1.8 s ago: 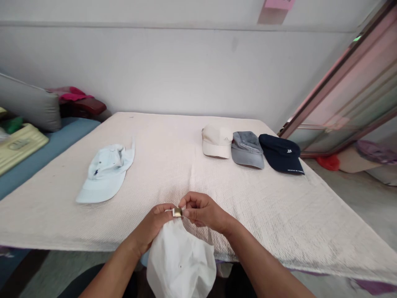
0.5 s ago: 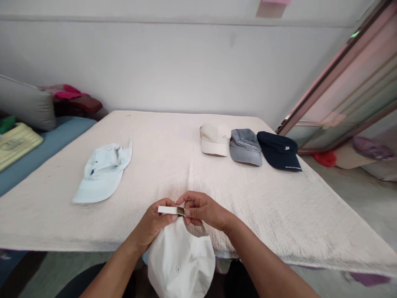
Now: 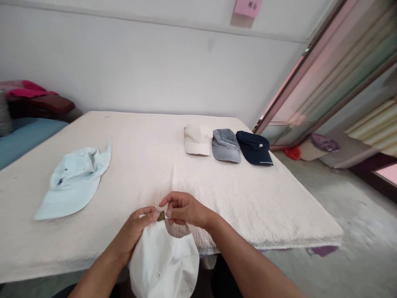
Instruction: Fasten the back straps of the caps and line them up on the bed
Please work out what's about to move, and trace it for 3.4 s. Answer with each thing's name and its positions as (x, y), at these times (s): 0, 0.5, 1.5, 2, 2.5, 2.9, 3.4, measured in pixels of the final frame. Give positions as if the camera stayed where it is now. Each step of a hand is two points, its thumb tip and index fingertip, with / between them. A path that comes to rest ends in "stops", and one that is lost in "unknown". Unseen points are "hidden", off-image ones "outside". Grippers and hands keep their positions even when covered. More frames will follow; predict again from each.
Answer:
white cap with CK logo: (164, 261) (146, 210) (273, 193) stops
pale blue cap with polo logo: (73, 181) (73, 181) (73, 181) (73, 181) (73, 181) (81, 179) (156, 189)
left hand: (161, 214)/(160, 217) (121, 184)/(130, 177) (176, 189)/(179, 186) (161, 187)/(161, 185) (58, 226)/(51, 228) (66, 203)/(60, 201) (135, 233)/(140, 210)
right hand: (166, 214)/(161, 207) (195, 214)/(185, 207) (304, 194)/(299, 197) (274, 181)/(269, 176) (164, 205)/(156, 207) (136, 215)/(128, 219) (165, 172)/(158, 172)

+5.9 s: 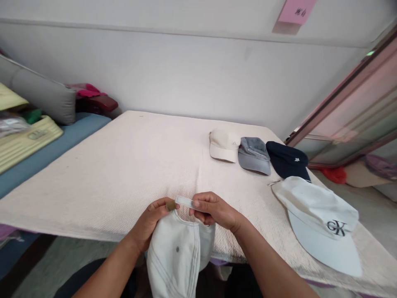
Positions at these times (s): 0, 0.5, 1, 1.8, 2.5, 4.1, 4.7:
pale blue cap with polo logo: (180, 251) (178, 254) (178, 258) (178, 260) (179, 260) (216, 228) (261, 214)
left hand: (174, 206)/(175, 208) (175, 209)/(175, 212) (181, 212)/(180, 220) (182, 218)/(182, 222) (181, 218)/(179, 213) unknown
right hand: (193, 202)/(192, 214) (189, 208)/(190, 219) (188, 214)/(194, 221) (186, 220)/(191, 225) (188, 214)/(189, 217) (228, 211)/(224, 208) (265, 187)/(261, 182)

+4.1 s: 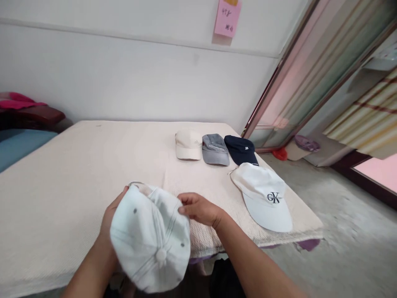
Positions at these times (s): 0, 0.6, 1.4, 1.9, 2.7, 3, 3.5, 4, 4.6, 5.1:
pale blue cap with polo logo: (152, 236) (214, 205) (211, 203) stops
right hand: (181, 211)/(180, 209) (221, 179)/(219, 175) (234, 192)/(233, 190) (217, 230)/(215, 222) unknown

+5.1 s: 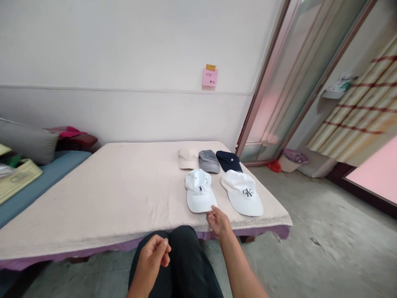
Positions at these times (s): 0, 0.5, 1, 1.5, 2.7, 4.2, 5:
pale blue cap with polo logo: (200, 190) (179, 206) (166, 197) (161, 228) (166, 274) (151, 241) (89, 202)
left hand: (169, 238)/(169, 251) (148, 212)/(163, 214) (141, 203)/(151, 195) (151, 215)/(154, 219) (165, 240)/(173, 235) (129, 274)/(138, 265) (65, 211)/(65, 212)
right hand: (210, 205)/(215, 208) (202, 220)/(197, 210) (179, 219)/(178, 212) unknown

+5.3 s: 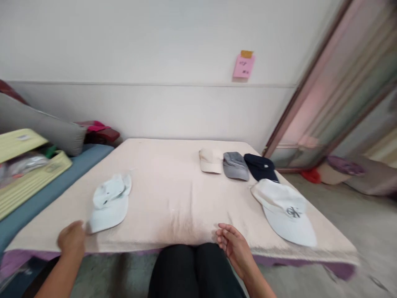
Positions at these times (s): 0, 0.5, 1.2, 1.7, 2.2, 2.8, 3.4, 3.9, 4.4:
white cap with CK logo: (285, 209) (285, 209) (239, 200) (197, 212) (233, 297) outside outside outside (196, 273)
right hand: (221, 229)/(221, 226) (290, 236)/(294, 238) (268, 249)/(271, 262) (228, 239)/(227, 237) (241, 275)/(228, 259) (252, 252)/(238, 256) (262, 227)/(257, 227) (255, 272)/(234, 269) (225, 227)/(211, 226)

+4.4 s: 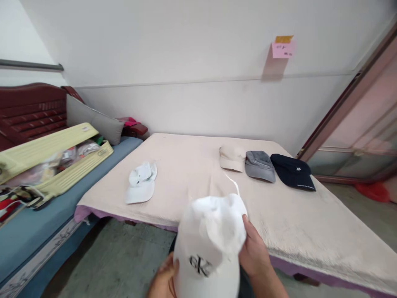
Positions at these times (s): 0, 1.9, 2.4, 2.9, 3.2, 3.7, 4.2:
white cap with CK logo: (209, 248) hidden hidden (153, 180) stops
beige cap: (232, 158) (232, 158) (233, 155) (227, 178) (223, 200) (215, 186) (237, 236)
right hand: (240, 215)/(227, 213) (230, 198)/(230, 196) (236, 163)/(234, 164) (238, 202)/(239, 210) (242, 229)/(244, 240) (229, 224)/(227, 219) (243, 232)/(240, 218)

